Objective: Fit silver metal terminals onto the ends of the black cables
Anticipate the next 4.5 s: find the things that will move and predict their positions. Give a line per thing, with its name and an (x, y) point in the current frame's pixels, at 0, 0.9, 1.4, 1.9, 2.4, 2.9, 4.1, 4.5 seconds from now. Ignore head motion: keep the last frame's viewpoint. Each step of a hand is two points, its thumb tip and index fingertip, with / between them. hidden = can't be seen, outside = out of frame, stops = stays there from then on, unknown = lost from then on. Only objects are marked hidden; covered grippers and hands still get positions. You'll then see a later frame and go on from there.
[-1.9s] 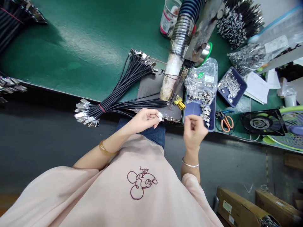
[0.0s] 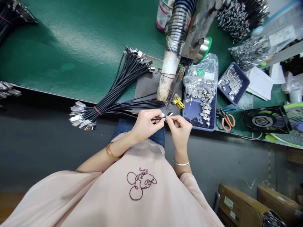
left hand: (163, 120)/(160, 123) (164, 115)/(163, 118) (164, 113)/(163, 115) (164, 116)/(162, 119) (164, 114)/(163, 116) (163, 121)/(162, 125) (145, 101)/(147, 104) (146, 107)/(146, 111)
right hand: (168, 117)/(167, 122) (171, 116)/(170, 119) (170, 113)/(169, 116) (171, 117)/(170, 121) (170, 113)/(169, 117) (175, 121)/(173, 121) (196, 110)/(193, 112) (198, 111)/(198, 115)

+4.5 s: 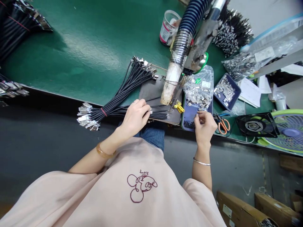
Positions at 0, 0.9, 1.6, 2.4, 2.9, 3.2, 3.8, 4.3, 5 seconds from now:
black cable: (124, 112) (131, 116) stops
silver metal terminal: hidden (175, 120) (172, 120) (169, 117) stops
left hand: (150, 110)/(150, 113) (169, 122)/(167, 124) (169, 122)/(168, 124) (168, 116)/(167, 119) (169, 114)/(168, 117) (168, 115)/(166, 118) (166, 116)/(167, 120) stops
right hand: (198, 115)/(197, 118) (179, 125)/(179, 125) (177, 123)/(177, 125) (172, 121)/(171, 124) (172, 119)/(170, 120) (171, 121)/(169, 123) (172, 119)/(171, 122) stops

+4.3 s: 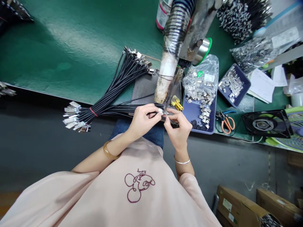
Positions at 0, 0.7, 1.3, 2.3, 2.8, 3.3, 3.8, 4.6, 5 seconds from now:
silver metal terminal: (165, 114) (166, 115) (165, 116) (164, 116) (165, 120) (162, 144) (165, 117) stops
left hand: (161, 114)/(162, 116) (160, 114)/(161, 118) (160, 117)/(163, 118) (160, 116)/(162, 117) (158, 124)/(161, 124) (159, 146)/(156, 147) (158, 124)/(157, 124) stops
right hand: (167, 118)/(166, 121) (168, 119)/(166, 121) (166, 119)/(166, 122) (166, 119)/(165, 122) (168, 122)/(170, 125) (189, 115)/(189, 118) (179, 122)/(179, 122) (169, 120)/(166, 125) (165, 121)/(165, 128)

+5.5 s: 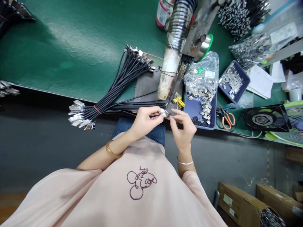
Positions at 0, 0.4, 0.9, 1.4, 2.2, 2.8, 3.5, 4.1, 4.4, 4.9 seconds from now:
silver metal terminal: (168, 115) (168, 112) (168, 113) (168, 127) hidden hidden hidden hidden hidden hidden
left hand: (163, 116)/(164, 118) (165, 111)/(163, 113) (164, 112)/(162, 114) (163, 126)/(164, 128) (149, 107)/(150, 110) (166, 118)/(164, 119) (167, 118)/(165, 120) (166, 115)/(163, 122) (165, 116)/(164, 120) (163, 115)/(162, 118)
right hand: (172, 119)/(172, 120) (170, 115)/(172, 119) (170, 115)/(171, 119) (195, 115)/(196, 113) (195, 110)/(196, 112) (178, 120)/(176, 119) (176, 119)/(176, 121) stops

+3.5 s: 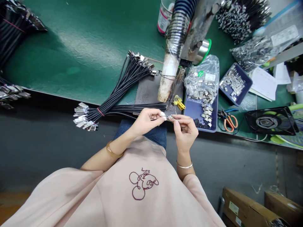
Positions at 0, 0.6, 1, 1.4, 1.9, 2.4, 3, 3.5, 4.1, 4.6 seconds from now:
silver metal terminal: (171, 118) (173, 116) (172, 115) (172, 114) (167, 114) (168, 113) (168, 114) (168, 115) (168, 113) (169, 111)
left hand: (167, 120)/(165, 122) (166, 117)/(163, 124) (165, 118)/(164, 122) (163, 117)/(162, 120) (164, 113)/(163, 116) (164, 111)/(164, 114) (164, 113)/(163, 116) (165, 113)/(164, 117) (163, 114)/(165, 116) (164, 111)/(165, 114)
right hand: (176, 121)/(176, 123) (177, 121)/(177, 121) (175, 121)/(175, 121) (175, 120)/(176, 120) (170, 120)/(168, 121) (169, 118)/(168, 120) (169, 117)/(168, 120) (169, 118)/(167, 120) (170, 116)/(169, 119) (170, 115)/(169, 116)

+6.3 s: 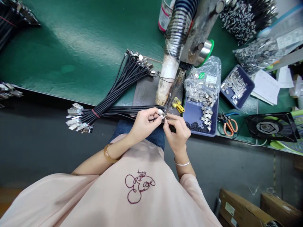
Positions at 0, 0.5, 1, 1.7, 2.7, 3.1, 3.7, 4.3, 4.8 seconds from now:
black cable: (121, 115) (119, 117) (119, 118) (116, 119) (121, 117) stops
silver metal terminal: (165, 117) (167, 127) (167, 123) (166, 127) (168, 118) stops
left hand: (163, 118)/(163, 118) (163, 129)/(162, 133) (158, 128)/(159, 131) (162, 128)/(159, 131) (161, 125)/(159, 126) (161, 126)/(159, 128) (160, 125)/(158, 126) stops
right hand: (167, 121)/(165, 124) (169, 123)/(172, 125) (165, 129)/(164, 132) (196, 121)/(198, 124) (169, 122)/(169, 122) (169, 124)/(167, 123) (167, 124)/(166, 125) (167, 124)/(167, 125) (167, 124)/(168, 123)

